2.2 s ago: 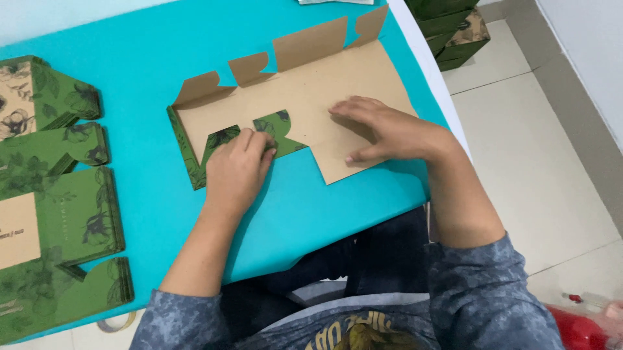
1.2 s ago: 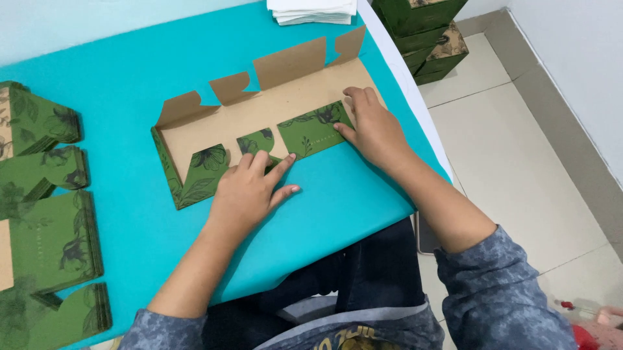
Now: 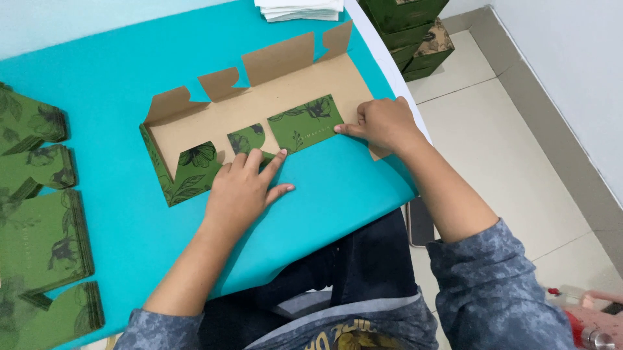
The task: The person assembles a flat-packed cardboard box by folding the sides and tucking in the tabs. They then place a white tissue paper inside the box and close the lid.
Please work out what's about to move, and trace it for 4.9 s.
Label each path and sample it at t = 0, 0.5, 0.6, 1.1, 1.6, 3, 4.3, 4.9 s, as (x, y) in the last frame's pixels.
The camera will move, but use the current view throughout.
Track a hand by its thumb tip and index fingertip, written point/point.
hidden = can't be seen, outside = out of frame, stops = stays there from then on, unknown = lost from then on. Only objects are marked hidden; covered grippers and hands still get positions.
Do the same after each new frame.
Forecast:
green floral cardboard box: (255, 117) (248, 126) (248, 124) (242, 118) (235, 124) (224, 126) (213, 130) (214, 129)
left hand: (292, 188)/(282, 155) (276, 185)/(266, 162) (277, 186)/(266, 163) (284, 190)/(260, 162) (338, 171)/(327, 134) (277, 131)/(275, 130) (275, 134)/(279, 135) (276, 134)/(276, 141)
right hand: (339, 127)/(366, 131) (395, 124)/(383, 105) (386, 135)/(371, 117) (361, 124)/(368, 121) (339, 133)/(353, 118) (299, 73)/(291, 72) (314, 120)/(295, 107) (310, 127)/(298, 130)

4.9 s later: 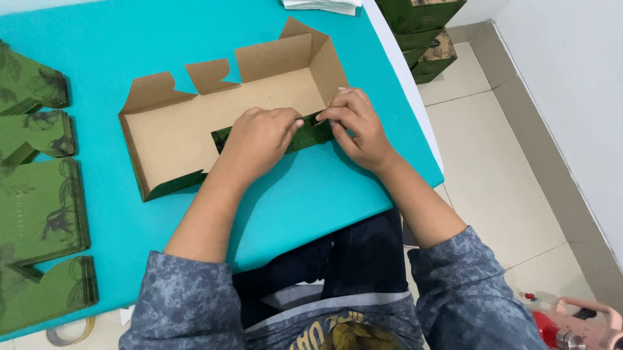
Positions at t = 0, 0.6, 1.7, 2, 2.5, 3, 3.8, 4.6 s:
green floral cardboard box: (234, 110) (236, 110) (237, 110) (237, 109) (244, 107) (255, 110) (251, 101) (249, 96)
left hand: (296, 121)/(294, 128) (298, 123)/(293, 132) (298, 126)/(293, 132) (299, 126)/(292, 132) (277, 122)/(272, 90) (243, 171)/(217, 151) (283, 137)/(282, 141) (302, 137)/(302, 137)
right hand: (330, 117)/(318, 119) (330, 118)/(322, 115) (320, 123)/(317, 121) (348, 117)/(335, 106) (328, 116)/(324, 113) (333, 113)/(329, 111) (322, 126)/(321, 125) (322, 130)/(321, 129)

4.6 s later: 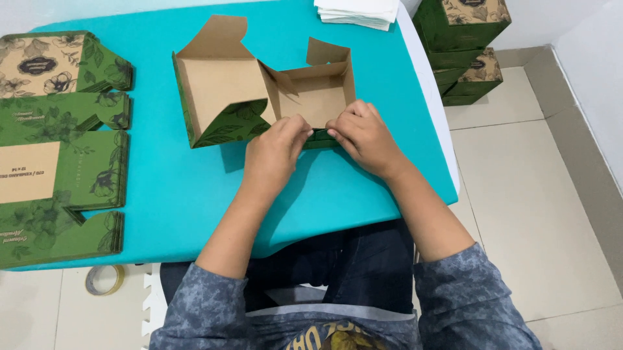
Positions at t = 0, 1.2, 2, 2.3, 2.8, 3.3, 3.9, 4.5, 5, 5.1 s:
green floral cardboard box: (265, 92) (253, 83) (263, 69) (268, 58) (271, 55) (282, 62) stops
left hand: (307, 134)/(307, 134) (179, 85)/(195, 69) (241, 133)/(244, 118) (239, 121)/(243, 105) (245, 109)/(242, 106) (255, 117)/(263, 104) (262, 119)/(262, 112) (252, 119)/(243, 113) (256, 115)/(246, 113) (259, 116)/(249, 114)
right hand: (328, 130)/(329, 130) (272, 152)/(254, 148) (296, 96)/(297, 96) (306, 95)/(310, 97) (291, 99)/(281, 96) (288, 98)/(276, 90) (294, 105)/(276, 102) (289, 111)/(276, 107) stops

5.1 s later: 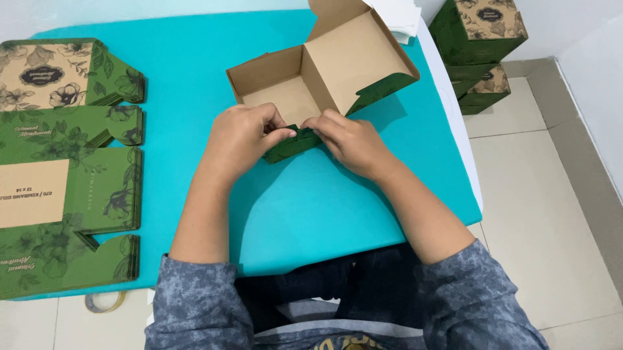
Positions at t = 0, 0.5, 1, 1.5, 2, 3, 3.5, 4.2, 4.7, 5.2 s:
green floral cardboard box: (317, 80) (318, 81) (311, 85) (296, 99) (292, 108) (294, 105) (290, 105) (288, 107) (293, 110) (291, 116)
white tissue paper: hidden hidden hidden hidden (371, 4) outside (270, 135) (285, 151) stops
left hand: (289, 134)/(279, 132) (309, 140)/(291, 133) (273, 90)/(271, 91) (266, 108)/(253, 74) (271, 117)/(268, 97) (270, 116)/(269, 94) (258, 110)/(258, 84) (200, 72)/(228, 54) (254, 99)/(231, 50) (232, 112)/(228, 55)
right hand: (317, 132)/(305, 127) (319, 132)/(306, 129) (322, 133)/(318, 134) (347, 117)/(342, 129) (367, 29)/(368, 12) outside (293, 153)/(294, 148) (357, 10)/(342, 26) (350, 93)/(353, 68) (350, 103)/(345, 91)

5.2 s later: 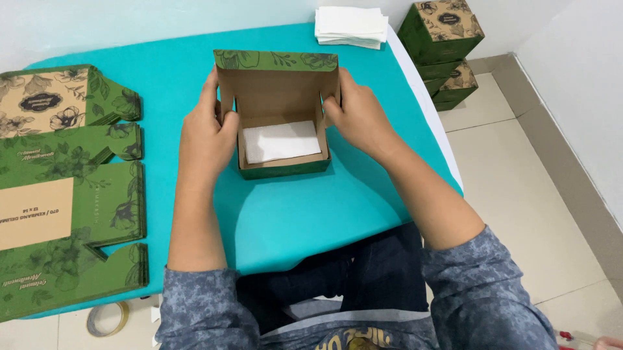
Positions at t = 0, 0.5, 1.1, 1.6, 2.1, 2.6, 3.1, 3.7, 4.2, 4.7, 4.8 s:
left hand: (226, 115)/(219, 65) (227, 113)/(226, 72) (226, 114)/(228, 72) (226, 115)/(227, 72) (226, 114)/(227, 72) (229, 108)/(230, 80) (209, 104)/(211, 77) (207, 112)/(221, 88) (240, 121)/(230, 80) (250, 158)/(235, 103) (254, 159)/(244, 118)
right hand: (332, 99)/(327, 89) (331, 101)/(325, 83) (331, 103)/(332, 92) (328, 100)/(329, 90) (333, 102)/(327, 87) (327, 120)/(328, 85) (327, 121)/(323, 87) (326, 121)/(320, 90) (322, 111)/(316, 81) (322, 143)/(313, 93) (327, 147)/(318, 103)

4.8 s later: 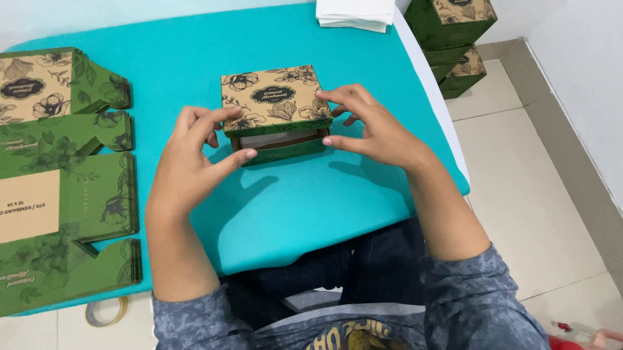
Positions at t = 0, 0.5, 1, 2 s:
left hand: (249, 154)/(237, 110) (243, 143)/(242, 133) (237, 145)/(242, 136) (260, 149)/(259, 136)
right hand: (327, 141)/(318, 93) (330, 129)/(324, 120) (332, 131)/(323, 125) (337, 125)/(340, 121)

